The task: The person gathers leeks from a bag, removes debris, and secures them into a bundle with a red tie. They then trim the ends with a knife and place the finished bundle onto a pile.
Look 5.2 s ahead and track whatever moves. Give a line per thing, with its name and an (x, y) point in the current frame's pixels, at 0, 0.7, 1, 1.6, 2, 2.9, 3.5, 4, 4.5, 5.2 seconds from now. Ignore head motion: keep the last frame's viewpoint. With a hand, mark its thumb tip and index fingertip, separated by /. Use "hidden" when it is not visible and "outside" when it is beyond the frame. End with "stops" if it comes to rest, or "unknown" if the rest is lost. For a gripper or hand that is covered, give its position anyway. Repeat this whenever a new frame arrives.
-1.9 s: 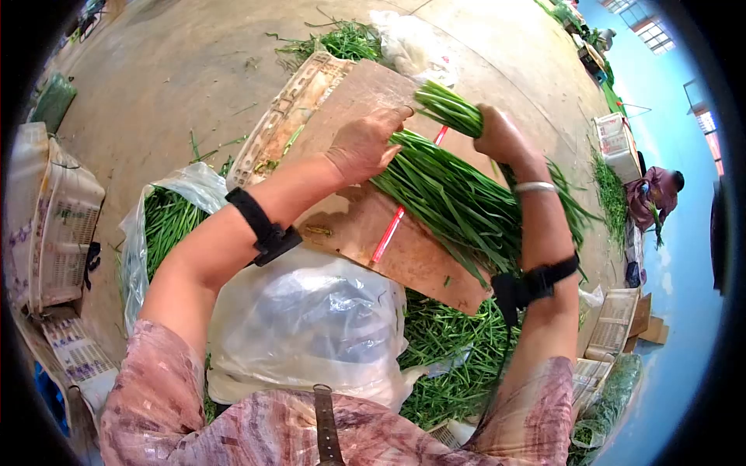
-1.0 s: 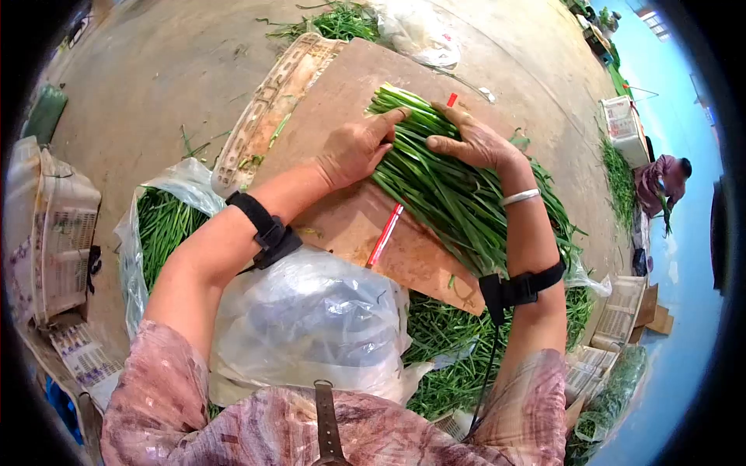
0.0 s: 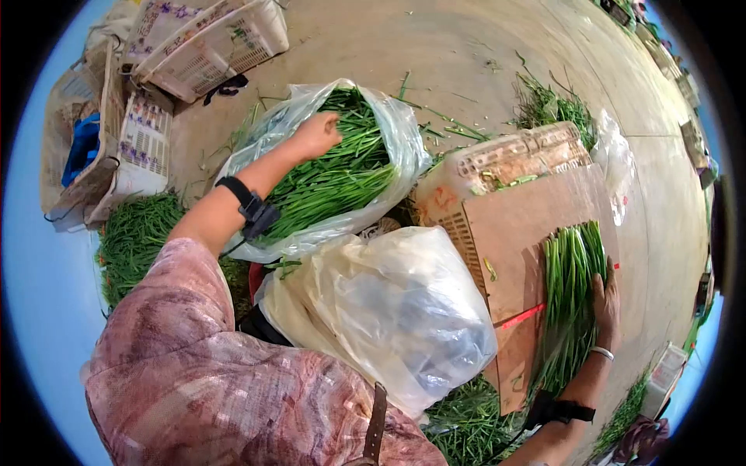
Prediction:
handful of green leeks: (332, 196) (340, 193) (338, 205) (333, 179) (316, 188) (233, 241) (395, 299) (389, 417) (433, 429) (410, 405)
left hand: (341, 136)/(337, 115) (378, 204)/(371, 166) (376, 207)/(376, 181) (344, 182)/(356, 171) (331, 193)/(339, 167) (283, 207)/(290, 194) (285, 173)/(289, 148) (390, 296)/(422, 379) (348, 434)/(371, 432) (351, 401)/(367, 399)
right hand: (596, 272)/(609, 254) (604, 269)/(615, 259) (600, 273)/(612, 263) (612, 266)/(626, 254) (347, 191)/(375, 166) (211, 264)/(205, 242) (567, 360)/(598, 313) (557, 460)/(581, 433) (539, 416)/(553, 396) (519, 443)/(515, 437)

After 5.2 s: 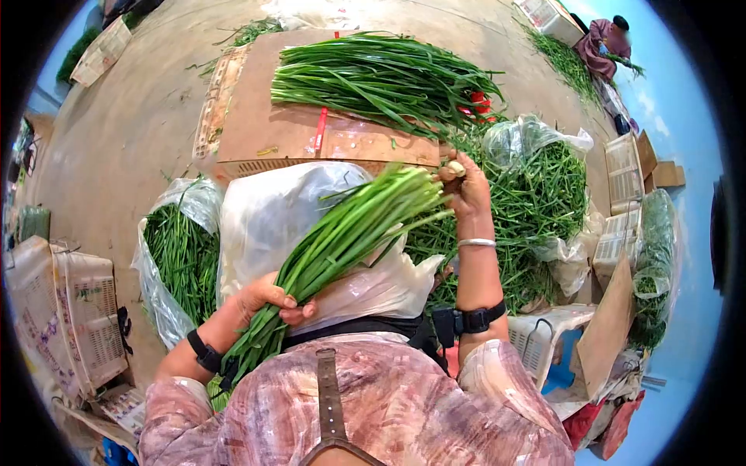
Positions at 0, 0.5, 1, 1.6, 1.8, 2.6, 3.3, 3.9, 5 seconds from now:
handful of green leeks: (326, 250) (323, 242) (316, 218) (319, 228) stops
left hand: (292, 301)/(316, 290) (283, 290)/(328, 277) (285, 278)/(303, 264) (290, 275)/(305, 264) (287, 273)/(306, 261) (290, 273)/(309, 259) (286, 277)/(311, 260) (287, 281)/(311, 265) (292, 285)/(306, 269)
right hand: (463, 148)/(452, 151) (481, 199)/(488, 204) (435, 187)/(434, 172) (425, 196)/(422, 191) (429, 202)/(430, 200) (409, 187)/(396, 179) (424, 167)/(427, 145) (496, 185)/(506, 187) (426, 209)/(421, 202)

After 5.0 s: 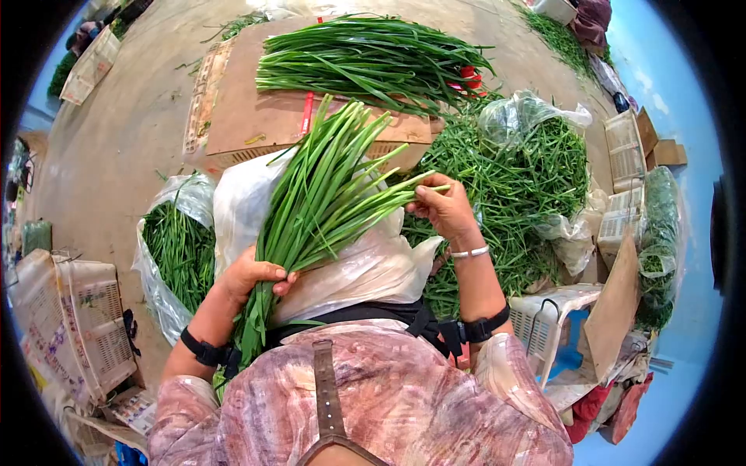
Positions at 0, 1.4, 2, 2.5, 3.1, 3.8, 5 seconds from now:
handful of green leeks: (305, 210) (299, 212) (295, 208) (293, 217) (301, 206) (303, 213) (271, 203)
left hand: (281, 271)/(297, 254) (273, 269)/(293, 249) (269, 263)/(289, 251) (274, 271)/(291, 251) (269, 258)/(268, 212) (276, 247)/(269, 196) (241, 234)/(226, 178)
right hand: (418, 186)/(413, 180) (425, 192)/(411, 181) (417, 181)/(409, 167) (510, 176)/(504, 172) (414, 144)/(418, 144) (440, 182)/(451, 153) (397, 176)/(395, 172)

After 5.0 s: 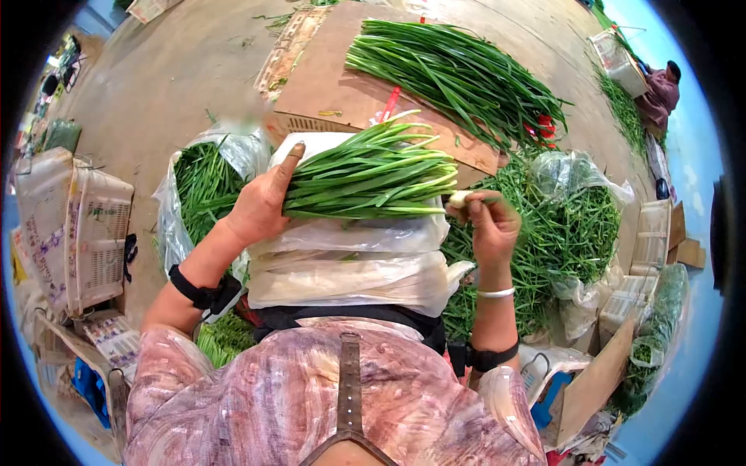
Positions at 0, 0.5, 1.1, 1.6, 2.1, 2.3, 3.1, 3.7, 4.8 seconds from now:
handful of green leeks: (338, 183) (349, 180) (345, 180) (343, 182) (343, 182) (345, 181) (331, 196) (318, 200) (321, 204)
left hand: (294, 202)/(303, 142) (291, 195)/(311, 145) (296, 183)/(306, 131) (293, 188)/(307, 139) (292, 188)/(305, 140) (290, 187)/(310, 141) (286, 184)/(309, 155) (278, 183)/(290, 145) (268, 199)/(286, 165)
right hand: (469, 200)/(468, 195) (475, 185)/(479, 178) (452, 239)/(451, 232) (421, 208)/(428, 193) (489, 252)/(488, 253) (495, 215)/(499, 196) (430, 297)/(424, 267) (426, 242)/(427, 227) (432, 162)/(430, 155)

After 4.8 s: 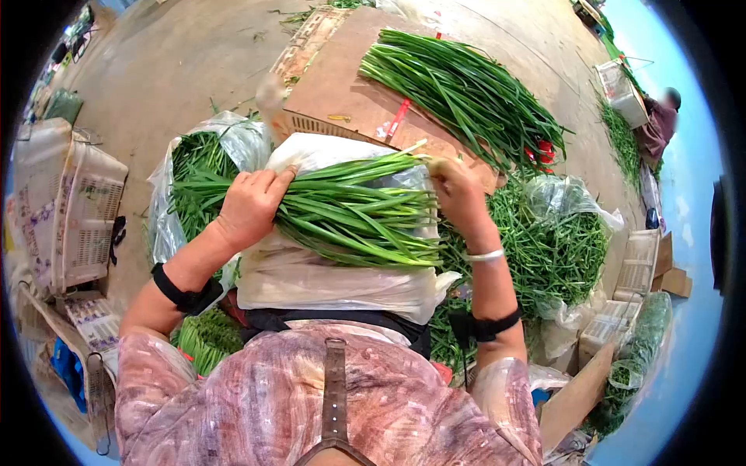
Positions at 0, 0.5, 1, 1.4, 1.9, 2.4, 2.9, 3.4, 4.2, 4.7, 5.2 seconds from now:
handful of green leeks: (324, 207) (319, 210) (198, 114) (489, 181) (491, 150) (460, 112) (486, 120) (397, 233) (461, 54) (463, 59) hidden
left hand: (271, 197)/(293, 165) (266, 194)/(292, 161) (292, 144)/(346, 73) (481, 100)/(596, 84) (408, 175)/(469, 198) (435, 186)/(439, 182) (467, 183)/(465, 178) (363, 269)/(355, 261) outside (391, 82)/(423, 26) (395, 81)/(425, 40)
right hand: (436, 177)/(435, 171) (509, 236)/(523, 218) (301, 181)/(305, 156) (543, 83)/(534, 51) (531, 106)/(510, 82) (533, 99)/(490, 91) (443, 221)/(448, 136) (378, 286)/(370, 196) (462, 51)/(460, 43) (432, 57)/(434, 56) (445, 33)/(455, 27)

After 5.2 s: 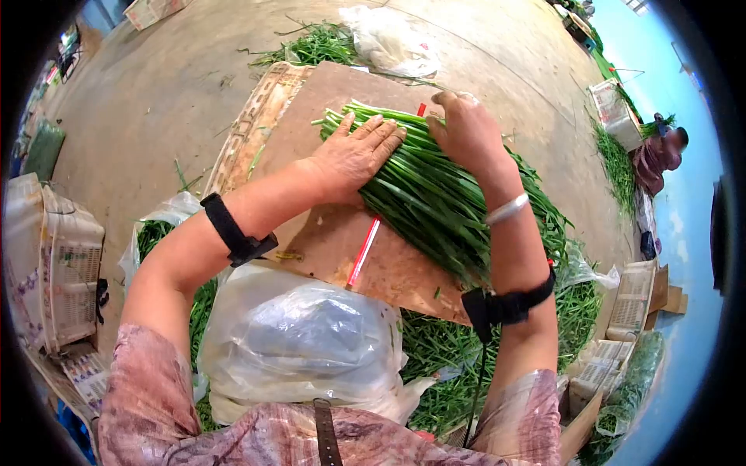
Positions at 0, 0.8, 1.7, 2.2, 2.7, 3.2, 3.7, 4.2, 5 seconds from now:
large bundle of green leeks: (441, 192) (439, 206) (458, 213) (453, 217) (458, 210) (467, 226) (468, 227) (474, 236) (493, 246)
red tie strip: (366, 245) (366, 245) (368, 244) (395, 154) (405, 176) (397, 189) (393, 192) (394, 179) hidden
left hand: (360, 190)/(400, 129) (357, 195)/(406, 137) (354, 196)/(402, 144) (361, 195)/(411, 141) (369, 206)/(403, 150) (379, 197)/(407, 168) (404, 153)/(396, 161) (395, 150)/(390, 155) (394, 159)/(395, 159)
right hand: (428, 118)/(443, 103) (411, 148)/(412, 152) (410, 179)/(408, 171) (366, 234)/(370, 228) (417, 155)/(419, 157) (402, 164)/(405, 163) (405, 161)/(406, 165) (389, 181)/(400, 165) (387, 203)/(396, 201)

